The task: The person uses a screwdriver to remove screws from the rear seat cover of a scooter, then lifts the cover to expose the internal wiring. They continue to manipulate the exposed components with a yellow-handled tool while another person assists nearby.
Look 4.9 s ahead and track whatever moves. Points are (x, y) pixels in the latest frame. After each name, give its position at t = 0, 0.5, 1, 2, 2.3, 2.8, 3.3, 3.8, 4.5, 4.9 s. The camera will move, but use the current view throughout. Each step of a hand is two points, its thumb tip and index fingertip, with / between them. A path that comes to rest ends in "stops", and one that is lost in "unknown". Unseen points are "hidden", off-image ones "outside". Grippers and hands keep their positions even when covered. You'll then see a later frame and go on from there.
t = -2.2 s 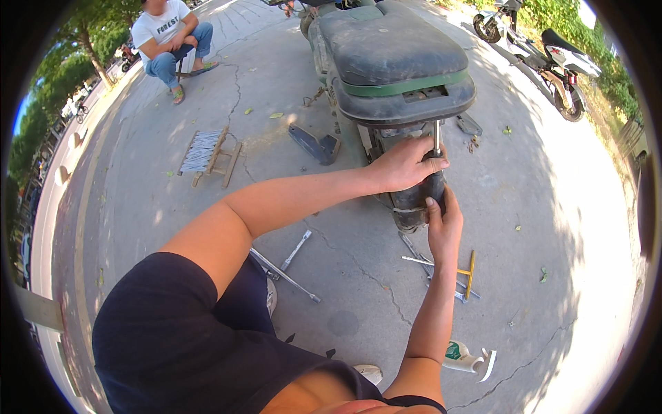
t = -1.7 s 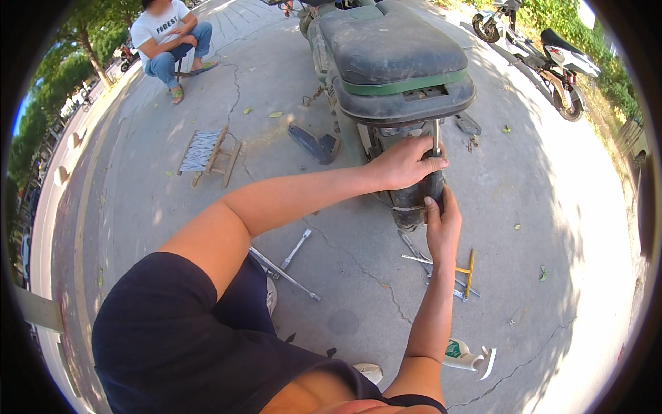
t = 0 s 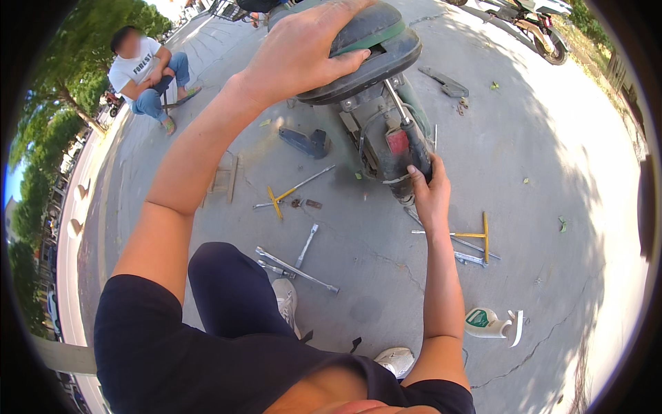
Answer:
black-handled screwdriver: (412, 130) (414, 188) (339, 241) (366, 139) stops
right hand: (413, 163)/(423, 153) (418, 225)/(412, 208) (349, 256)/(353, 250) (363, 156)/(372, 145) (354, 159)/(370, 141) (356, 159)/(373, 140) (358, 159)/(376, 141) stops

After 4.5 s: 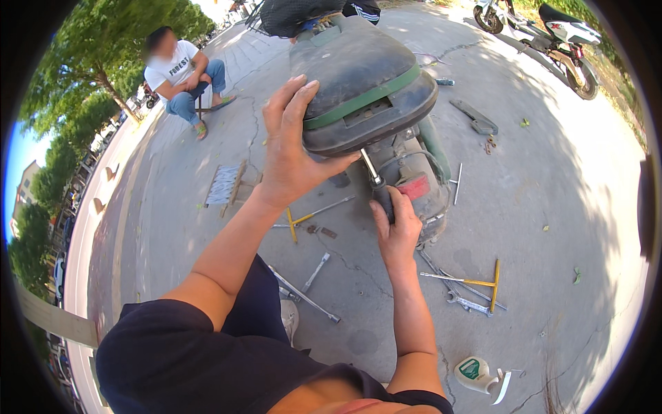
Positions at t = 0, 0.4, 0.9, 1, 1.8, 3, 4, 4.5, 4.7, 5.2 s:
black-handled screwdriver: (379, 184) (379, 183) (383, 181) (382, 181) (382, 186) (380, 183) (389, 185) (388, 186) (387, 186) (392, 185)
left hand: (348, 151)/(313, 82) (350, 152)/(315, 82) (341, 158)/(291, 120) (334, 160)/(297, 137) (378, 164)/(372, 179) (375, 164)/(375, 175) (385, 165)/(383, 178) (397, 188)/(385, 182) (394, 192)/(389, 183) (401, 187)/(390, 187)
right hand: (370, 204)/(388, 188) (373, 203)/(390, 186) (377, 200)/(395, 184) (376, 199)/(394, 184) (388, 218)/(400, 205) (401, 221)/(403, 207) (422, 208)/(394, 213) (415, 214)/(395, 212) (409, 218)/(394, 209) (422, 215)/(399, 209)

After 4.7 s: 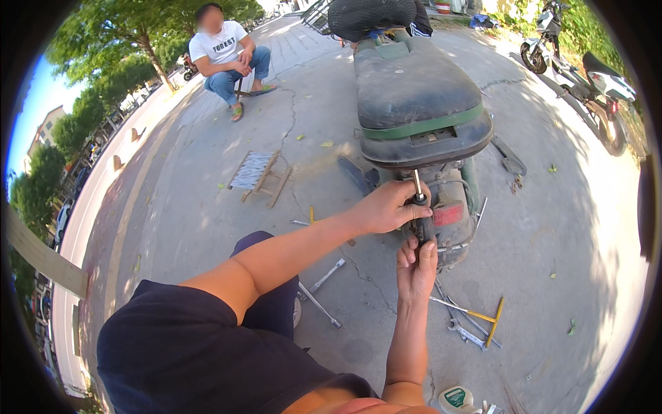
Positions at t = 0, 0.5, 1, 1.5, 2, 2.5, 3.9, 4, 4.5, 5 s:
black-handled screwdriver: (421, 206) (427, 206) (426, 206) (426, 207) (422, 207) (420, 207) (414, 208) (410, 207) stops
right hand: (435, 241)/(422, 230) (448, 240)/(427, 231) (448, 237)/(424, 233) (448, 238)/(417, 234) (443, 237)/(422, 233) (434, 240)/(425, 224) (437, 235)/(409, 239) (431, 237)/(410, 239) (424, 240)/(411, 229) (423, 243)/(412, 231)

